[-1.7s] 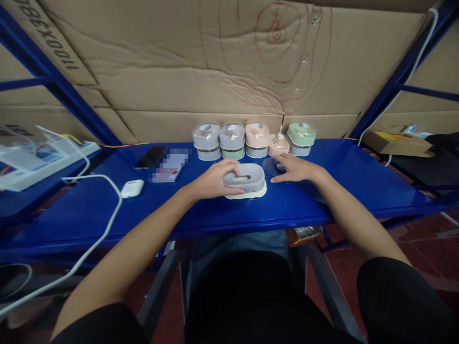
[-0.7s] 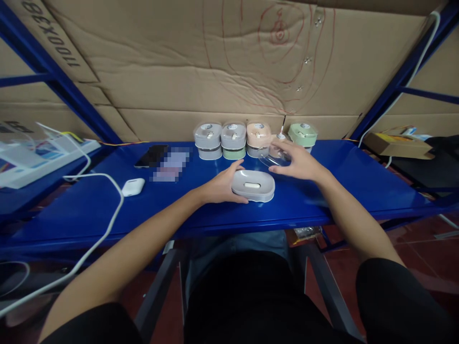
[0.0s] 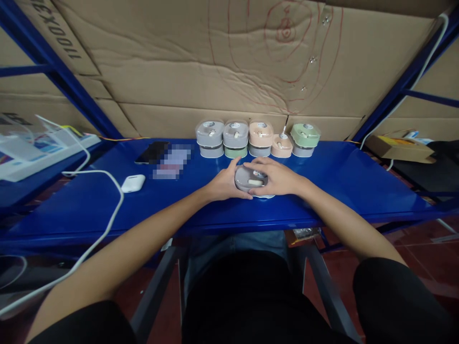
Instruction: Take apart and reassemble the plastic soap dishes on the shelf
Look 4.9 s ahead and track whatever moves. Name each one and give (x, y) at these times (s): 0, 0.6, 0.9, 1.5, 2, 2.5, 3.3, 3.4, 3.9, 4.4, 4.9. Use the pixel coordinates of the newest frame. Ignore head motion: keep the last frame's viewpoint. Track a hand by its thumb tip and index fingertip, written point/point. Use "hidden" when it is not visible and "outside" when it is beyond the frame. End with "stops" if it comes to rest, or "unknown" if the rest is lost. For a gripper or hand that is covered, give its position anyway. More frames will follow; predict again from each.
gray soap dish tray: (252, 182) (254, 171) (293, 124) (282, 133) (281, 135) (282, 137) stops
clear soap dish lid: (252, 176) (255, 165) (295, 118) (283, 127) stops
cream soap dish base: (263, 197) (255, 183) (286, 132) hidden hidden hidden hidden hidden hidden hidden hidden
peach soap dish tray: (260, 136) (260, 136) (260, 136) (260, 136) (260, 136) (260, 136) (255, 136) (256, 136) (268, 118) (241, 167) (250, 181)
clear soap dish lid: (260, 128) (260, 128) (260, 128) (260, 128) (260, 128) (260, 128) (258, 128) (258, 128) (271, 108) (244, 161) (256, 163)
left hand: (251, 198)/(246, 156) (247, 181)/(240, 148) (240, 163)/(232, 140) (242, 168)/(236, 148) (243, 171)/(238, 151) (243, 174)/(241, 156) (243, 175)/(241, 158) (244, 175)/(241, 158) (241, 166)/(235, 147) (242, 176)/(233, 151) (245, 197)/(249, 158)
right hand: (248, 195)/(239, 167) (263, 184)/(257, 153) (287, 132)/(302, 113) (274, 137)/(289, 125) (273, 143)/(285, 118) (284, 147)/(281, 126) (260, 148)/(255, 131) (263, 148)/(256, 132) (267, 141)/(271, 107) (247, 191)/(241, 150) (259, 180)/(249, 154)

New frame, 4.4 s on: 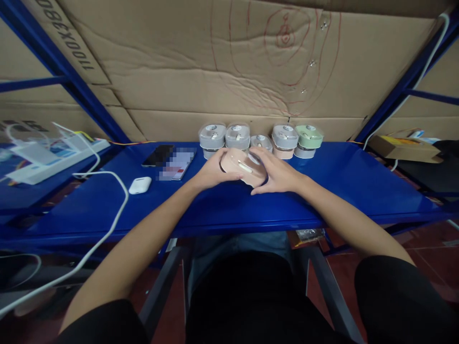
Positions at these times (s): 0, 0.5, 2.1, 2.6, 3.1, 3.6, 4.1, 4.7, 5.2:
peach soap dish tray: (243, 168) (252, 183) (229, 167) (254, 180) (259, 181) (258, 183) (253, 181) (227, 176) (224, 175)
clear soap dish lid: (245, 162) (258, 164) (280, 166) (281, 166) (281, 165) (258, 174) (253, 175) (227, 170) (224, 168)
cream soap dish base: hidden (256, 196) (257, 191) (257, 191) (257, 191) (263, 197) (247, 193) (227, 188) hidden
gray soap dish tray: (261, 146) (261, 146) (261, 146) (261, 146) (261, 146) (261, 146) (261, 146) (257, 147) (269, 171)
clear soap dish lid: (261, 140) (261, 140) (261, 140) (261, 140) (261, 140) (261, 140) (261, 140) (258, 141) (267, 163)
left hand: (244, 177)/(235, 153) (247, 199)/(250, 160) (227, 180)/(224, 172) (250, 196)/(252, 177) (250, 197)/(256, 172) (254, 199)/(245, 157) (252, 194)/(251, 162) (229, 190)/(231, 154) (235, 181)/(235, 156)
right hand: (249, 192)/(243, 152) (260, 181)/(250, 156) (280, 183)/(274, 159) (276, 180)/(274, 161) (276, 180)/(274, 160) (256, 188)/(249, 163) (254, 195)/(245, 165) (249, 159)/(255, 142) (255, 174)/(266, 156)

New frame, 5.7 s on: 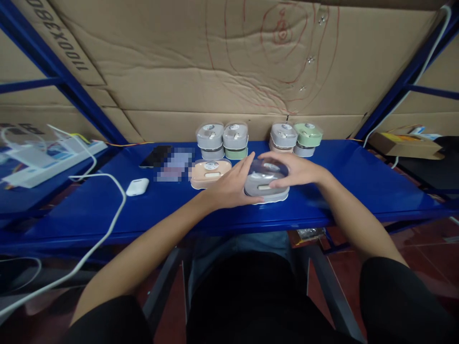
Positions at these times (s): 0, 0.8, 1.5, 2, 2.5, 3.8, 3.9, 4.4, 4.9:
peach soap dish tray: (209, 176) (209, 176) (209, 176) (209, 176) (209, 176) (213, 175) (215, 174) (268, 184) (270, 185)
gray soap dish tray: (267, 187) (257, 158) (229, 161) (268, 180) (269, 187) (263, 182) (266, 178) (264, 164) (270, 166)
clear soap dish lid: (266, 173) (289, 155) (283, 164) (285, 163) (283, 163) (264, 175) (267, 171) (264, 157) (271, 159)
cream soap dish base: (271, 201) (266, 190) (266, 190) (266, 190) (266, 190) (261, 195) (262, 190) (260, 175) hidden
left hand: (265, 203)/(258, 153) (255, 177)/(254, 169) (230, 173)/(222, 164) (265, 199)/(262, 185) (267, 206)/(264, 175) (218, 185)/(215, 157) (216, 188)/(211, 162) (249, 182)/(244, 159) (269, 194)/(254, 181)
right hand: (268, 188)/(255, 162) (281, 167)/(280, 151) (282, 179)/(275, 158) (283, 177)/(276, 160) (280, 175)/(277, 158) (273, 197)/(259, 163) (273, 191)/(262, 160) (262, 175)/(266, 146) (266, 180)/(279, 147)

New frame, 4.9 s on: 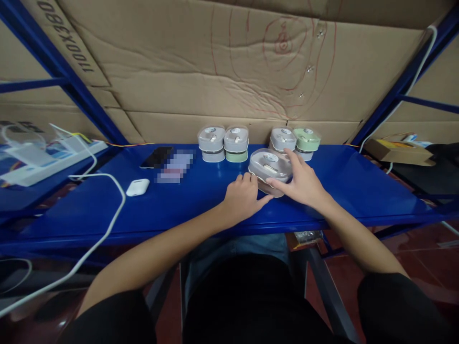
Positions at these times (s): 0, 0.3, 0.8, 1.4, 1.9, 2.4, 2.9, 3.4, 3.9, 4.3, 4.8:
peach soap dish tray: (270, 187) (267, 183) (264, 170) (260, 156) stops
gray soap dish tray: (270, 169) (266, 164) (261, 148) (261, 141) stops
clear soap dish lid: (270, 162) (266, 157) (261, 142) (261, 134) stops
gray soap dish tray: (236, 141) (236, 141) (236, 141) (236, 141) (239, 139) (239, 142) (233, 168) (252, 184) (254, 187) (251, 175) (226, 169)
clear soap dish lid: (236, 134) (236, 134) (236, 134) (236, 134) (239, 132) (239, 135) (232, 162) (253, 177) (284, 162) (284, 169) (282, 169)
left hand: (269, 196)/(254, 184) (262, 181)/(254, 173) (260, 167)/(257, 154) (254, 155)/(255, 151) (248, 147)/(245, 133) (248, 152)/(245, 141) (233, 173)/(233, 158) (248, 200)/(252, 168) (247, 202)/(255, 182) (246, 188)/(249, 178) (225, 183)/(221, 175)
right hand: (266, 182)/(279, 150) (265, 177)/(274, 151) (255, 156)/(271, 140) (258, 148)/(269, 131) (258, 146)/(269, 129) (272, 136)/(278, 129) (269, 141)/(270, 140) (255, 199)/(242, 169) (281, 173)/(276, 164) (285, 185)/(276, 163) (281, 184)/(275, 163)

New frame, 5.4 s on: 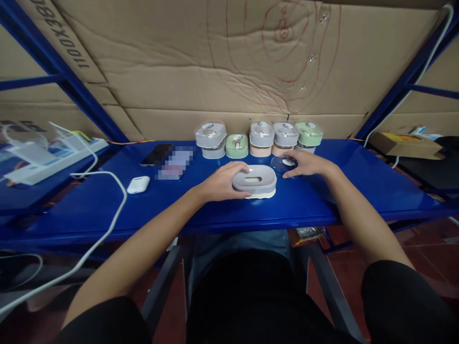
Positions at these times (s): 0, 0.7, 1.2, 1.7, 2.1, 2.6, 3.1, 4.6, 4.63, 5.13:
gray soap dish tray: (254, 180) (253, 180) (250, 180) (247, 180) (246, 181) (224, 182) (217, 173) (211, 177) stops
clear soap dish lid: (284, 164) (253, 174) (251, 174) (248, 174) (246, 175) (223, 174) (217, 167) (210, 169) stops
cream soap dish base: (260, 195) (262, 194) hidden hidden hidden (231, 195) hidden hidden hidden hidden
green soap dish tray: (237, 147) (237, 147) (237, 147) (237, 147) (237, 147) (233, 146) (247, 170) (268, 176) (268, 177) (261, 150)
clear soap dish lid: (237, 140) (237, 140) (237, 140) (237, 140) (237, 140) (234, 140) (247, 162) (293, 155) stops
left hand: (250, 196)/(251, 176) (254, 198)/(245, 155) (252, 197)/(246, 163) (249, 198)/(246, 169) (250, 196)/(247, 161) (226, 194)/(230, 162) (227, 176)/(212, 163) (262, 192)/(267, 179) (262, 193)/(267, 180) (255, 169)/(256, 157)
right hand: (282, 178)/(276, 159) (251, 193)/(243, 164) (249, 192)/(240, 166) (249, 193)/(237, 164) (245, 193)/(236, 166) (232, 154)/(232, 144) (238, 172)/(246, 157) (285, 164)/(284, 151) stops

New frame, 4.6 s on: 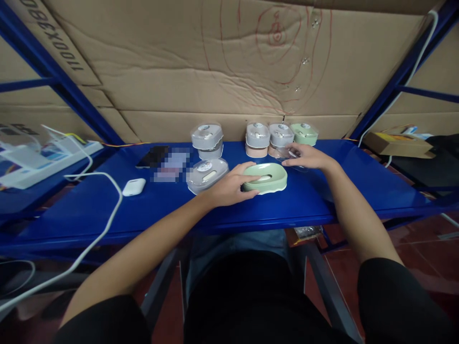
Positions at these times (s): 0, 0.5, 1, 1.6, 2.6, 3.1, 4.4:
gray soap dish tray: (207, 178) (207, 178) (207, 178) (207, 178) (207, 178) (213, 174) (240, 183)
green soap dish tray: (264, 178) (257, 151) (267, 185) (267, 183) (262, 183) (264, 177) (238, 162)
clear soap dish lid: (289, 156) (289, 156) (289, 155) (283, 153) (262, 176) (264, 171) (238, 154)
cream soap dish base: (268, 191) (268, 191) (268, 191) (268, 191) (270, 196) (258, 190) hidden
left hand: (258, 193)/(264, 180) (251, 170)/(252, 157) (259, 199)/(263, 188) (256, 199)/(264, 175) (260, 198)/(252, 157) (217, 187)/(209, 162) unknown
right hand: (281, 165)/(280, 151) (281, 165)/(281, 152) (280, 164)/(283, 150) (275, 166)/(278, 145) (263, 197)/(249, 166) (271, 190)/(258, 161) (239, 161)/(244, 155)

